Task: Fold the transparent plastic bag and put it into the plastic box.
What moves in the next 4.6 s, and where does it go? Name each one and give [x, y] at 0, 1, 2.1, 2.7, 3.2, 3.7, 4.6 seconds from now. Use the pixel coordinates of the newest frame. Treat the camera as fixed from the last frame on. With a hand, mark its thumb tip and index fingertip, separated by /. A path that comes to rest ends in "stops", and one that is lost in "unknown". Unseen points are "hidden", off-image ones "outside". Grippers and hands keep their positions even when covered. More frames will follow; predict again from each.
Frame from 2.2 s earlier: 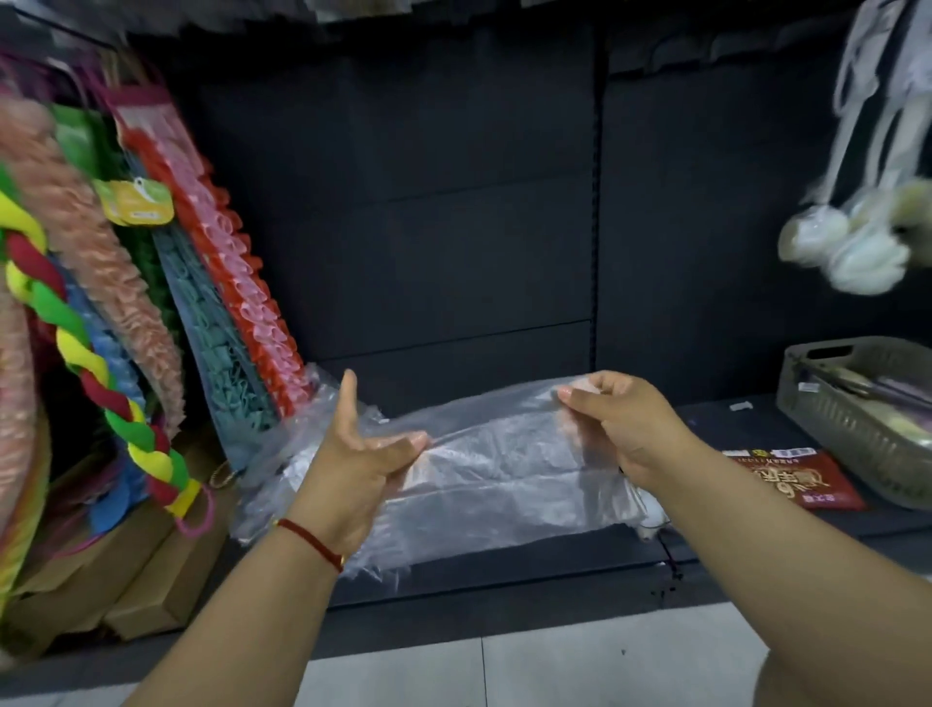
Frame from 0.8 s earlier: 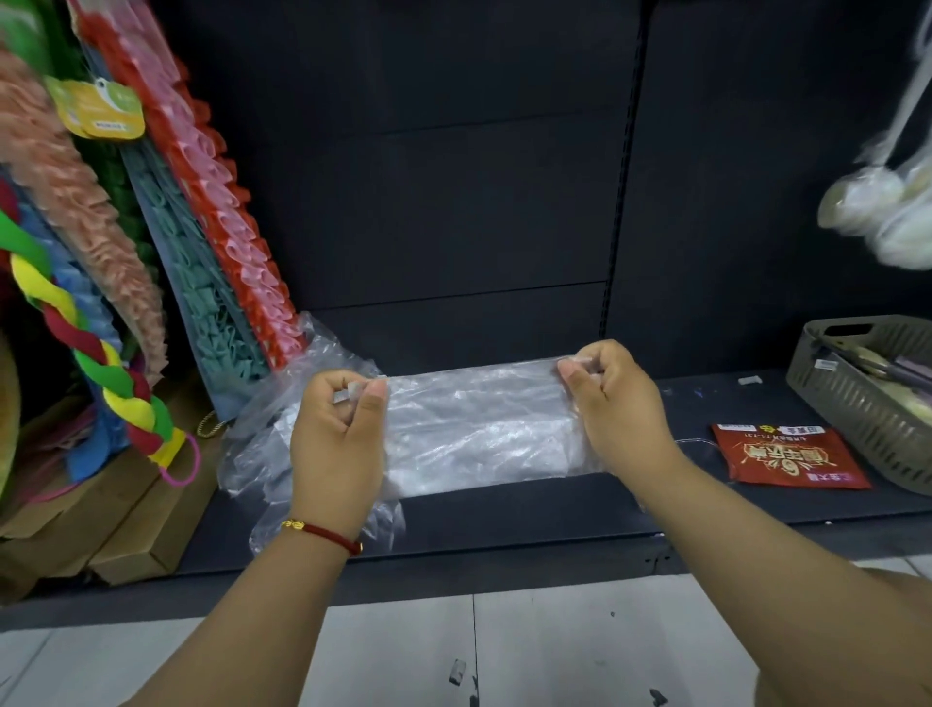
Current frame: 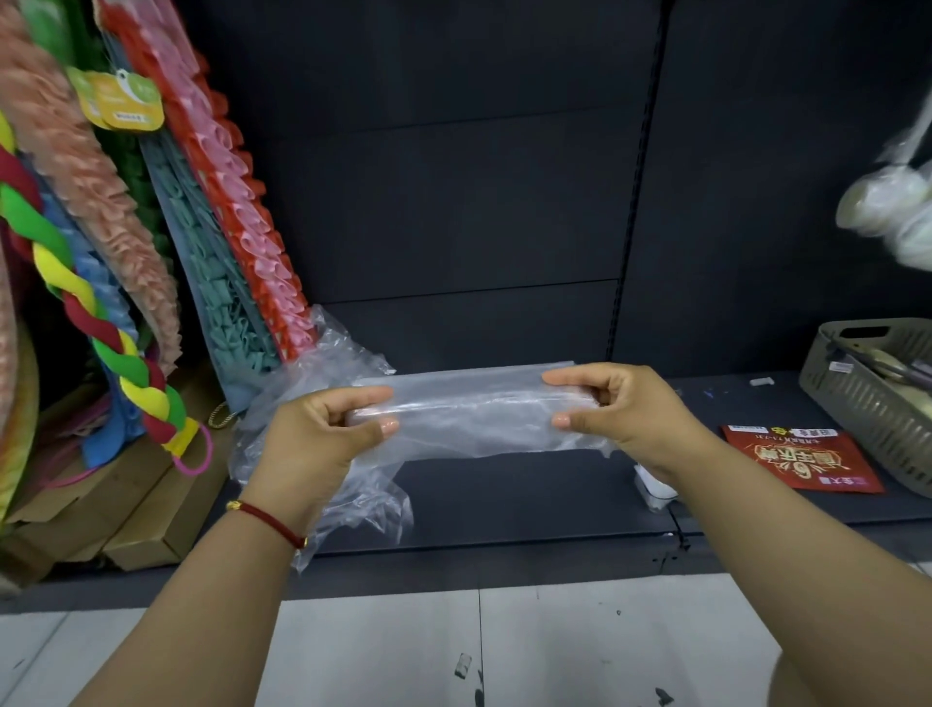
transparent plastic bag: [473, 414] [476, 492] [476, 450] [492, 466] [490, 480] [487, 467] [465, 431]
left hand: [393, 422]/[388, 385] [428, 388]/[428, 406] [458, 395]/[464, 414] [463, 411]/[481, 423] [428, 378]/[501, 397] [476, 420]/[491, 398] [474, 430]/[467, 442]
right hand: [546, 422]/[542, 380] [474, 497]/[480, 492] [478, 441]/[487, 455] [496, 415]/[495, 441] [500, 413]/[502, 429] [499, 412]/[503, 423] [501, 401]/[492, 446]

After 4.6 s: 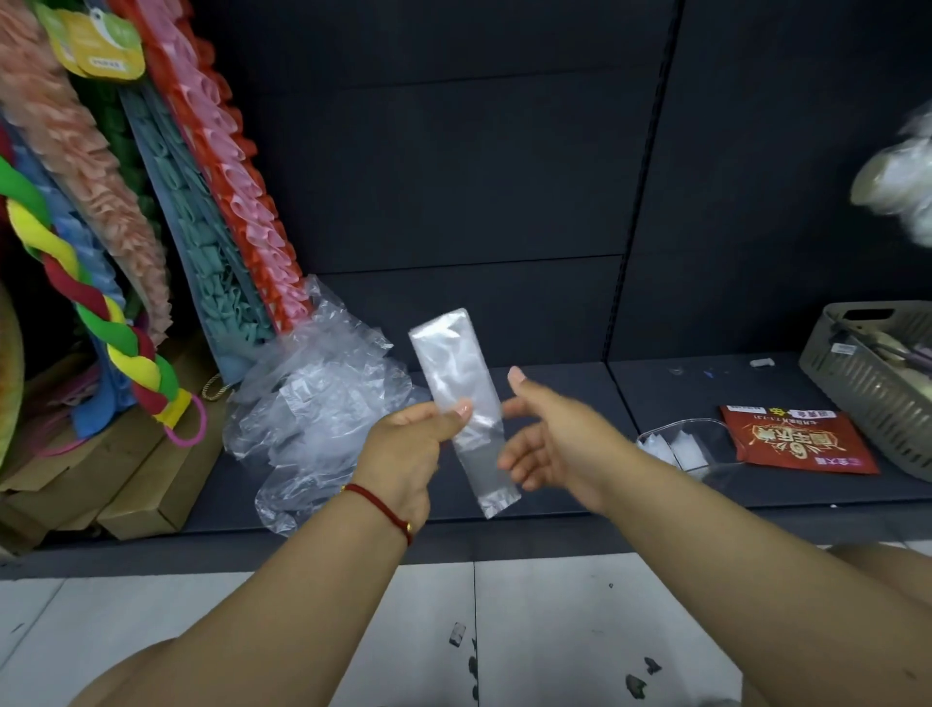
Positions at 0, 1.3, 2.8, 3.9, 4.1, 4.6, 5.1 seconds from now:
transparent plastic bag: [466, 405] [489, 422] [526, 416] [788, 392] [779, 377] [738, 432] [711, 435]
left hand: [475, 404]/[468, 416] [486, 418]/[475, 431] [518, 406]/[514, 434] [774, 360]/[793, 364] [757, 354]/[757, 342] [715, 457]/[695, 418] [709, 484]/[692, 444]
right hand: [504, 374]/[493, 421] [488, 436]/[497, 359] [518, 365]/[512, 397] [799, 372]/[801, 381] [792, 365]/[792, 373] [762, 428]/[758, 438] [733, 436]/[738, 441]

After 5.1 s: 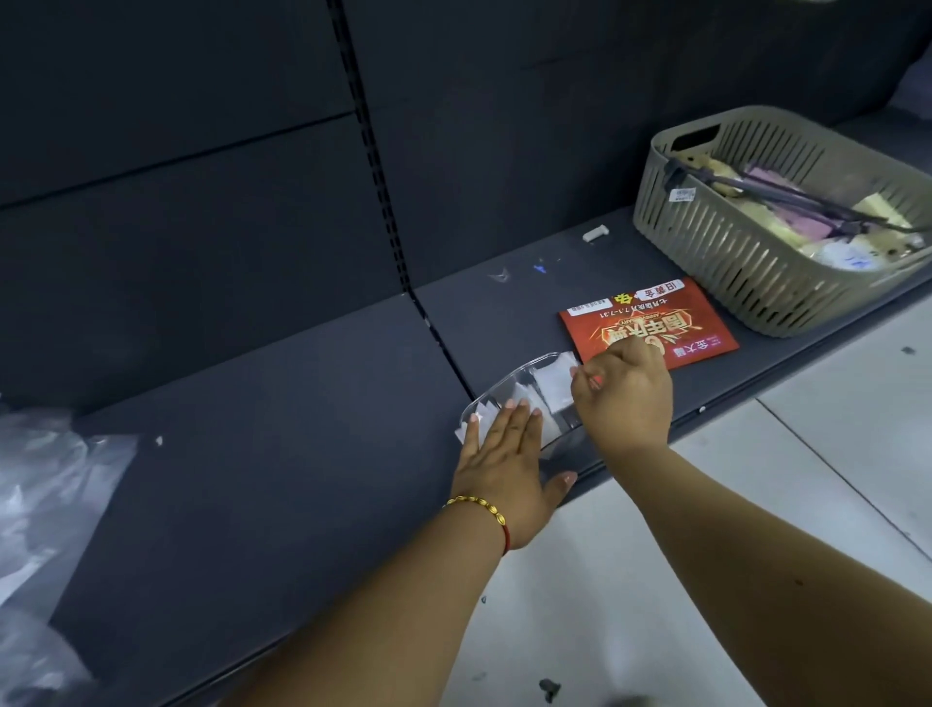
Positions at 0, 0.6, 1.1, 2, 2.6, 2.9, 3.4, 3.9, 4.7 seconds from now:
transparent plastic bag: [556, 382] [566, 401] [553, 420] [553, 420] hidden hidden hidden hidden hidden
transparent plastic bag: [32, 659] [32, 659] [32, 659] [195, 621] [173, 564] [142, 639] [49, 640] [157, 553] outside
left hand: [566, 464]/[534, 402] [557, 462]/[525, 397] [269, 585]/[221, 533] outside unknown
right hand: [584, 374]/[591, 382] [584, 361]/[591, 395] [290, 524]/[325, 492] [122, 592]/[189, 503] unknown

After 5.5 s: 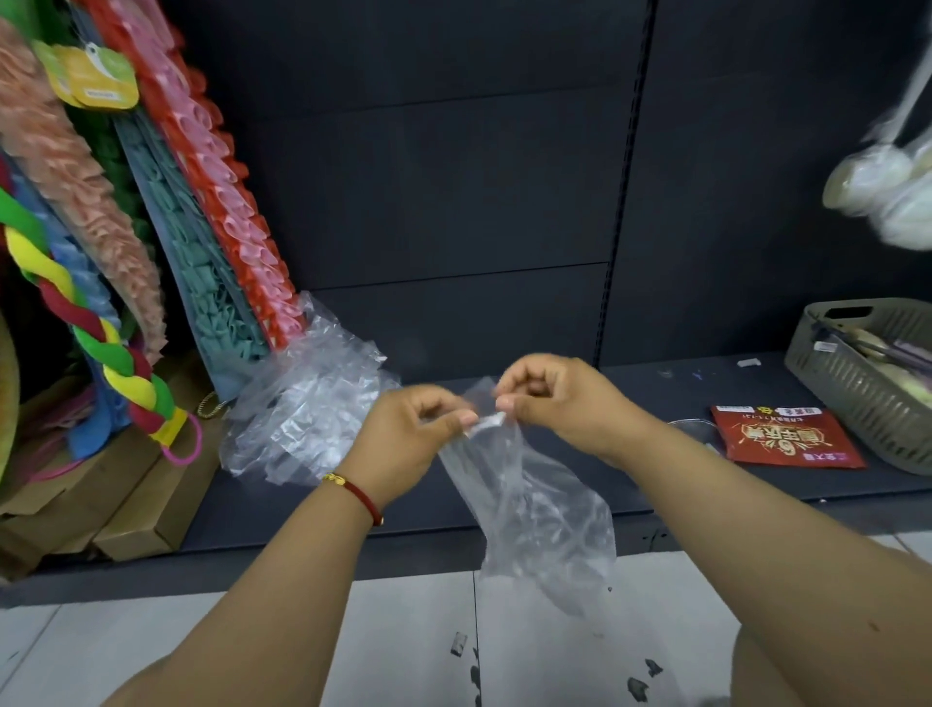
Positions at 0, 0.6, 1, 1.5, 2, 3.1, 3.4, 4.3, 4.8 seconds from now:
transparent plastic bag: [532, 503] [425, 435] [405, 432] [414, 398] [447, 406] [474, 410] [470, 404] [459, 401] [456, 409]
left hand: [473, 413]/[474, 416] [351, 366]/[355, 372] [315, 367]/[310, 375] [298, 342]/[306, 359] [337, 348]/[336, 347] [374, 368]/[382, 377] [366, 347]/[370, 362] [386, 394]/[390, 380] [370, 395]/[370, 394]
right hand: [492, 401]/[497, 400] [520, 418]/[506, 373] [515, 472]/[532, 474] [598, 304]/[616, 298] [510, 375]/[510, 388] [540, 394]/[556, 394] [551, 349]/[560, 363] [525, 407]/[527, 389] [529, 397]/[533, 387]

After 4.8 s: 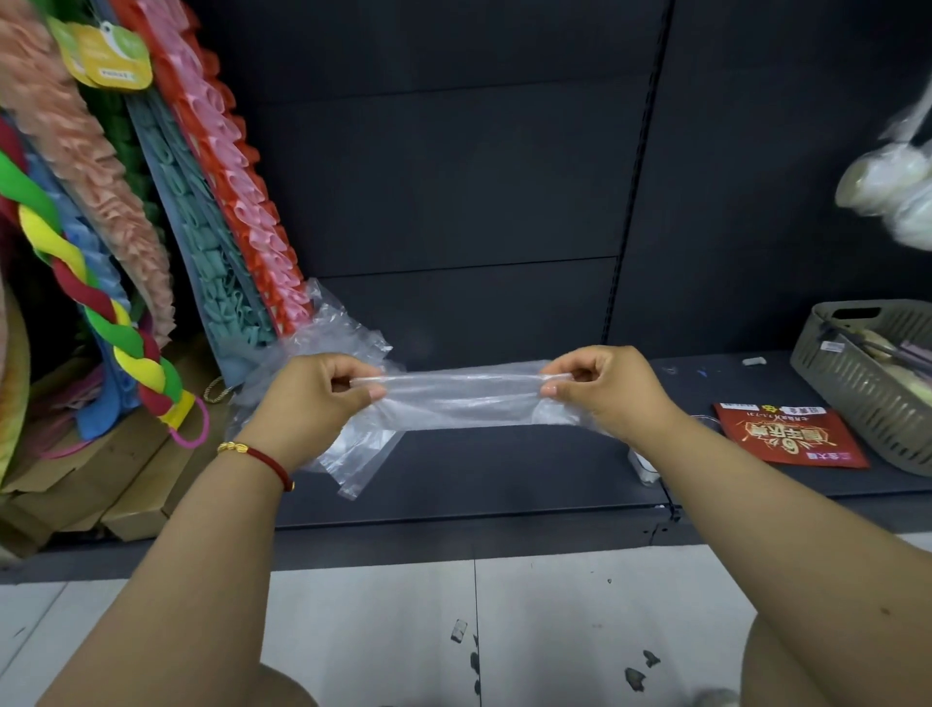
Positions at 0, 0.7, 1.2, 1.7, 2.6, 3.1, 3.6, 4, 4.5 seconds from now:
transparent plastic bag: [466, 396] [487, 466] [461, 445] [490, 425] [515, 427] [497, 441] [502, 424] [508, 423] [479, 381]
left hand: [381, 381]/[382, 379] [432, 345]/[425, 348] [437, 350]/[417, 388] [483, 405]/[485, 421] [429, 344]/[494, 364] [478, 382]/[491, 369] [505, 407]/[501, 404] [505, 415]/[500, 420] [479, 393]/[473, 399]
right hand: [539, 387]/[544, 376] [469, 456]/[474, 456] [475, 507]/[481, 493] [491, 397]/[491, 411] [512, 386]/[521, 396] [493, 394]/[505, 403] [503, 378]/[514, 386] [524, 341]/[534, 356] [512, 362]/[486, 433]

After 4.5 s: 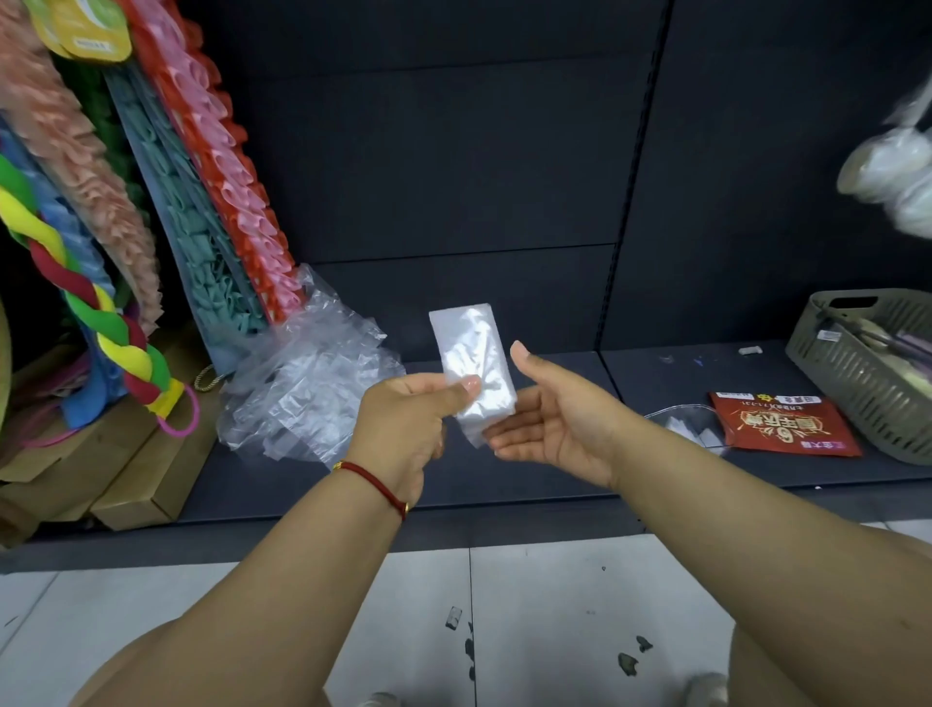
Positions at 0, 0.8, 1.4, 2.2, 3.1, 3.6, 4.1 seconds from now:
transparent plastic bag: [475, 369] [489, 398] [502, 350] [525, 372] [736, 315] [752, 338] [728, 407]
left hand: [474, 381]/[469, 387] [495, 391]/[471, 418] [489, 373]/[502, 369] [524, 341]/[498, 350] [695, 241]/[680, 300] [744, 296]/[731, 316] [694, 438]/[676, 404]
right hand: [509, 350]/[482, 423] [490, 416]/[500, 333] [511, 376]/[514, 376] [529, 334]/[525, 361] [723, 288]/[717, 319] [746, 330]/[754, 341] [752, 413]/[751, 421]

